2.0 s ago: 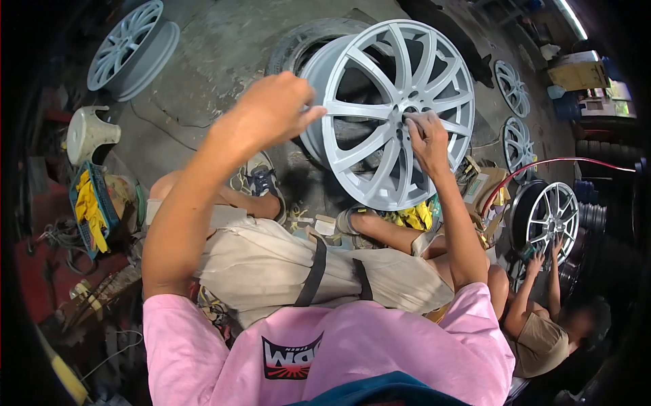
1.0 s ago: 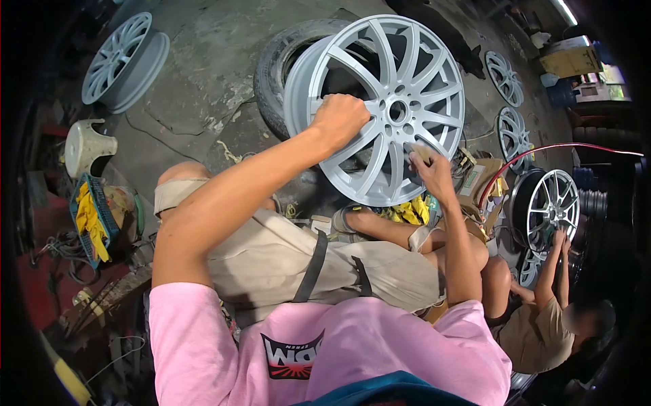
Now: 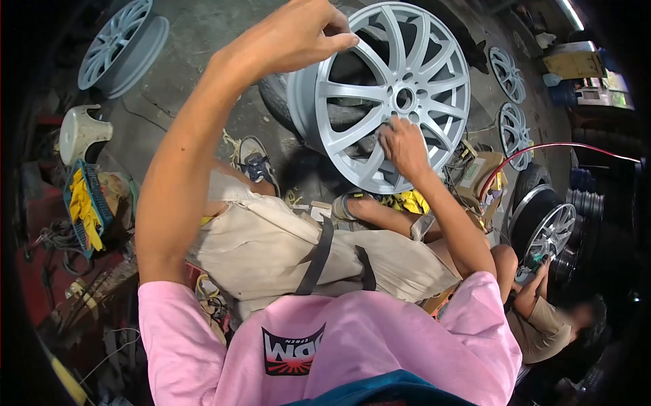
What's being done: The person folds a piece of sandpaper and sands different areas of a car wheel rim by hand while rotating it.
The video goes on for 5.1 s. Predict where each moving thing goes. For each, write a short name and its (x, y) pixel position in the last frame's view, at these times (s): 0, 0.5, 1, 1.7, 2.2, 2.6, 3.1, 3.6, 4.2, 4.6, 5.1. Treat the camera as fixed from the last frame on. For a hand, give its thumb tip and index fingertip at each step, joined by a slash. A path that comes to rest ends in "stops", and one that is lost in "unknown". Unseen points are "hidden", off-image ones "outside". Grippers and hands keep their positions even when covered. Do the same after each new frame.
light grey multi-spoke wheel rim: (392, 97) (384, 97) (395, 96) (380, 99) (372, 102) (375, 101) (383, 101) (385, 102) (404, 102) (410, 105) (409, 105)
small folded piece of sandpaper: (386, 130) (381, 154) (388, 129) (371, 156) (373, 155) (358, 174) (365, 174) (368, 153) (363, 175) (356, 163) (355, 158)
left hand: (356, 31)/(344, 29) (321, 34)/(308, 35) (346, 55)/(330, 48) (314, 51)/(300, 52) (314, 54)/(297, 52) (326, 58)/(309, 58) (328, 59)/(312, 55) (332, 63)/(313, 63) (332, 74)/(317, 65) (338, 73)/(324, 64) (338, 77)/(324, 69)
right hand: (383, 143)/(379, 130) (388, 165)/(378, 150) (388, 138)/(388, 125) (374, 168)/(371, 155) (379, 166)/(371, 154) (355, 179)/(355, 167) (368, 171)/(370, 175) (363, 154)/(366, 164) (361, 177)/(362, 175) (352, 170)/(354, 168) (348, 167)/(350, 169)

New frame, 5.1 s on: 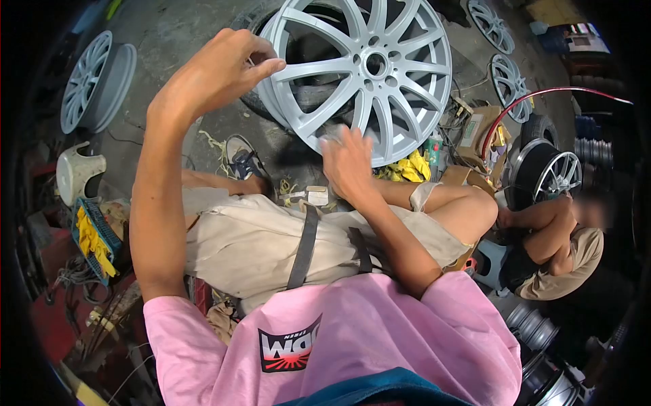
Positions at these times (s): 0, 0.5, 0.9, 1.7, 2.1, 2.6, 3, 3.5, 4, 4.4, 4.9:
light grey multi-spoke wheel rim: (363, 67) (372, 66) (378, 65) (388, 68) (390, 70) (389, 69) (385, 69) (382, 68) (383, 69) (381, 70) (378, 70)
small folded piece of sandpaper: (331, 136) (331, 139) (333, 145) (344, 150) (340, 135) (323, 135) (331, 142) (339, 153) (321, 141) (322, 138) (339, 151)
left hand: (276, 59)/(264, 56) (278, 60)/(266, 56) (290, 62)/(277, 55) (293, 67)/(278, 63) (299, 70)/(283, 64) (298, 68)/(282, 62) (300, 73)/(286, 69) (299, 69)/(286, 63) (302, 72)/(289, 66) (296, 72)/(284, 67) (288, 71)/(275, 66)
right hand: (324, 147)/(329, 149) (328, 144)/(334, 149) (336, 155)/(334, 146) (344, 154)/(345, 160) (339, 136)/(329, 142) (324, 136)/(317, 137) (332, 147)/(330, 148) (344, 169)/(332, 148) (324, 155)/(316, 142) (324, 161)/(317, 137) (339, 170)/(334, 152)

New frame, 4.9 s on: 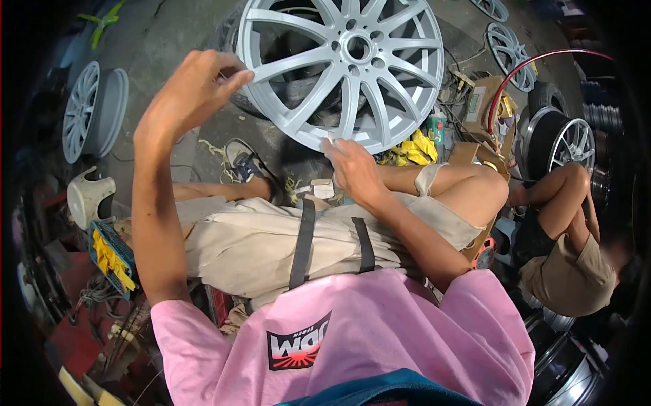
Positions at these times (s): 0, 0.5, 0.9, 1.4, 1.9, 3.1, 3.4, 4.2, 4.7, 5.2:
light grey multi-spoke wheel rim: (347, 54) (350, 54) (347, 53) (362, 52) (364, 53) (357, 51) (356, 52) (339, 52) (331, 56) (310, 62)
small folded piece of sandpaper: (330, 143) (329, 138) (322, 122) (305, 135) (329, 98) (337, 92) (300, 137) (340, 125) (342, 98) (330, 142)
left hand: (251, 75)/(241, 72) (274, 92)/(265, 87) (268, 96)/(258, 93) (286, 85)/(279, 76) (301, 112)/(299, 53) (289, 91)/(277, 55) (291, 91)/(278, 62) (314, 107)/(310, 50) (292, 82)/(273, 74) (225, 41)/(213, 34)
right hand: (333, 162)/(325, 145) (325, 141)/(324, 138) (321, 118)/(314, 123) (305, 132)/(291, 148) (334, 91)/(318, 100) (339, 87)/(330, 94) (303, 139)/(296, 142) (350, 130)/(348, 124) (349, 106)/(342, 94) (330, 148)/(326, 135)

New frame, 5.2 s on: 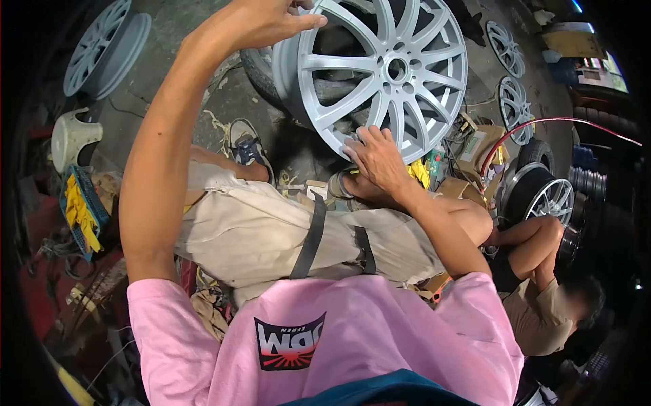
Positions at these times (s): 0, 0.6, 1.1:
small folded piece of sandpaper: (352, 147) (358, 152) (408, 139)
left hand: (319, 17)/(301, 5) (282, 22)/(267, 17) (316, 56)/(292, 59)
right hand: (351, 153)/(350, 140) (367, 154)/(359, 145) (409, 140)/(407, 144)

